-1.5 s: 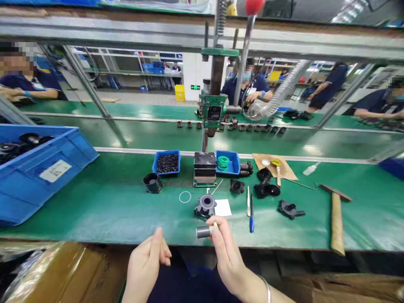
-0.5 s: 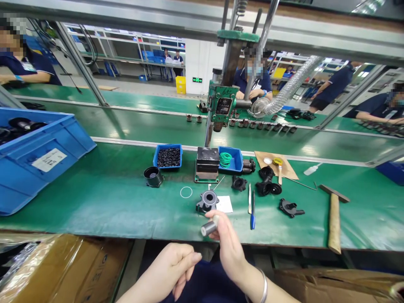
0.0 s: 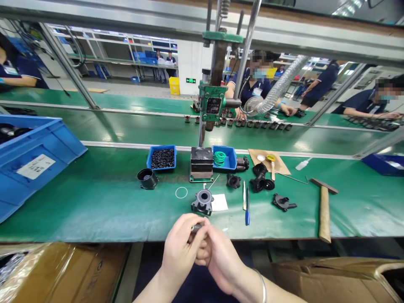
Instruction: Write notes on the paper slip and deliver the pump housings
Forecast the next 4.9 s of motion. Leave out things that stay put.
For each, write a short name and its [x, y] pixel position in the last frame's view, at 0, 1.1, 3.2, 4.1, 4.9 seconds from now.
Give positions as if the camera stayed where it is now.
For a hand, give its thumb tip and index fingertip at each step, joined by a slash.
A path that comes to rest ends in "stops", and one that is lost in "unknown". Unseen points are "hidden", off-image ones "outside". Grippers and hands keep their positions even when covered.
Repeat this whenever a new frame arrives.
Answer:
grey cylindrical rotor with white impeller: [196, 230] [210, 235] [232, 210] [235, 208] [212, 206]
left hand: [202, 227]/[205, 223] [190, 228]/[187, 240] [237, 231]/[229, 227] [191, 193]/[187, 226] [201, 204]/[206, 201]
right hand: [206, 219]/[200, 234] [214, 219]/[207, 234] [239, 205]/[235, 214] [238, 194]/[235, 208] [212, 191]/[221, 215]

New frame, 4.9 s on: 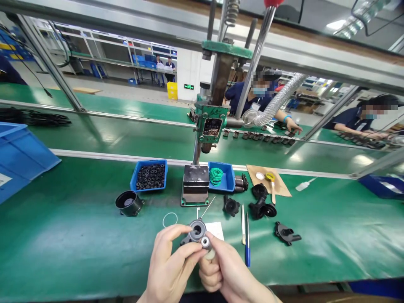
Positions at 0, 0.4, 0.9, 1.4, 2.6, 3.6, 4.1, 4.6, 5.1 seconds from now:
grey cylindrical rotor with white impeller: [207, 247] [199, 259] [193, 267] [212, 215] [188, 238] [189, 234] stops
dark grey pump housing with feet: [196, 232] [196, 232] [196, 232] [196, 232] [187, 244] [196, 240] stops
small white shaft pin: [198, 213] [198, 213] [198, 213] [198, 213] [198, 213] [230, 226] stops
left hand: [193, 248]/[199, 247] [182, 261]/[193, 263] [180, 267]/[185, 273] [185, 265]/[183, 238] [191, 257]/[188, 229] [190, 209]/[194, 217] [190, 210]/[188, 213] [221, 215]/[219, 217] [230, 220]/[230, 227]
right hand: [208, 230]/[219, 265] [203, 240]/[200, 261] [197, 247]/[195, 273] [215, 210]/[213, 212] [207, 215]/[209, 216] [232, 231]/[232, 237] [237, 230]/[233, 238] [237, 229]/[231, 234] [239, 231]/[232, 241]

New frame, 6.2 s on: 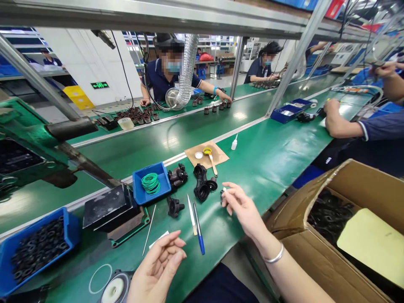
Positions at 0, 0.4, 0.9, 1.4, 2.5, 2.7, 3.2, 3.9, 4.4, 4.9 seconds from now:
black pump cover with spout: [224, 198] [207, 227] [185, 247] [182, 246] [181, 246] [180, 246] [179, 247] [177, 247] [176, 253] [176, 251]
small white shaft pin: [225, 189] [221, 210] [200, 225] [196, 226] [190, 238] [190, 239] [189, 240] [188, 243] [184, 256] [181, 260]
left hand: [181, 249]/[178, 234] [204, 258]/[192, 221] [197, 254]/[179, 237] [184, 258]/[174, 231] [164, 249]/[167, 229] [161, 247]/[167, 229] [159, 246]/[166, 230] [161, 246]/[166, 231] [158, 252]/[165, 234] [162, 253]/[165, 235]
right hand: [225, 196]/[221, 201] [223, 215]/[223, 224] [199, 229]/[198, 241] [198, 231]/[196, 241] [192, 244]/[192, 252] [192, 245]/[192, 253] [192, 245]/[192, 254] [190, 249]/[191, 257] [187, 263]/[189, 269] [185, 267]/[184, 276]

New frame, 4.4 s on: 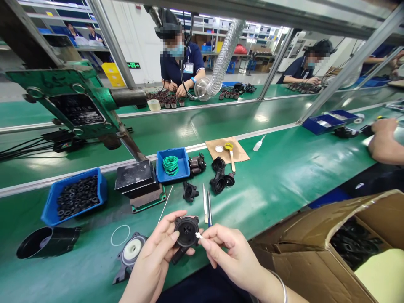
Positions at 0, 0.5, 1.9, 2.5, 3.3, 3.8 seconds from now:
grey cylindrical rotor with white impeller: [132, 250] [132, 250] [132, 250] [144, 249] hidden hidden
dark grey pump housing with feet: [130, 257] [130, 257] [130, 257] [140, 257] [127, 268] [128, 273]
black pump cover with spout: [187, 232] [188, 230] [171, 290] [139, 229] [140, 246] [135, 252]
left hand: [178, 226]/[183, 213] [182, 228]/[183, 213] [154, 300]/[155, 265] [151, 267]/[133, 230] [156, 271]/[143, 240] [156, 271]/[147, 243]
right hand: [203, 244]/[203, 249] [200, 246]/[197, 254] [186, 289]/[180, 281] [141, 226]/[147, 220] [134, 260]/[144, 244] [135, 261]/[147, 246]

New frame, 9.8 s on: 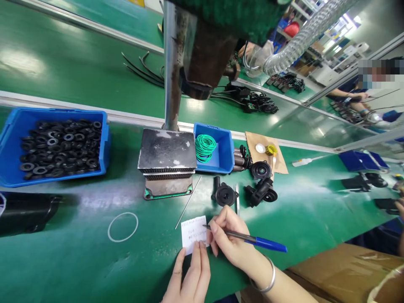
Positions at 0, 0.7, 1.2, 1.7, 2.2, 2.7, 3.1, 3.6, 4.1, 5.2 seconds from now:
blue-capped ballpoint pen: [246, 238] [235, 238] [231, 249] [231, 248] [232, 247] stops
left hand: [205, 274]/[205, 252] [203, 279]/[205, 251] [201, 266]/[200, 250] [199, 269]/[200, 249] [199, 269]/[202, 249] [199, 269]/[202, 249] [198, 266]/[201, 249] [202, 264]/[201, 248] [198, 267]/[200, 248] [199, 262]/[199, 249]
right hand: [211, 225]/[219, 232] [201, 227]/[211, 233] [196, 233]/[205, 236] [196, 230]/[205, 236] [197, 231]/[206, 237] [198, 229]/[207, 235] [200, 228]/[209, 236] [198, 228]/[207, 234] [199, 228]/[208, 234] [201, 224]/[209, 233]

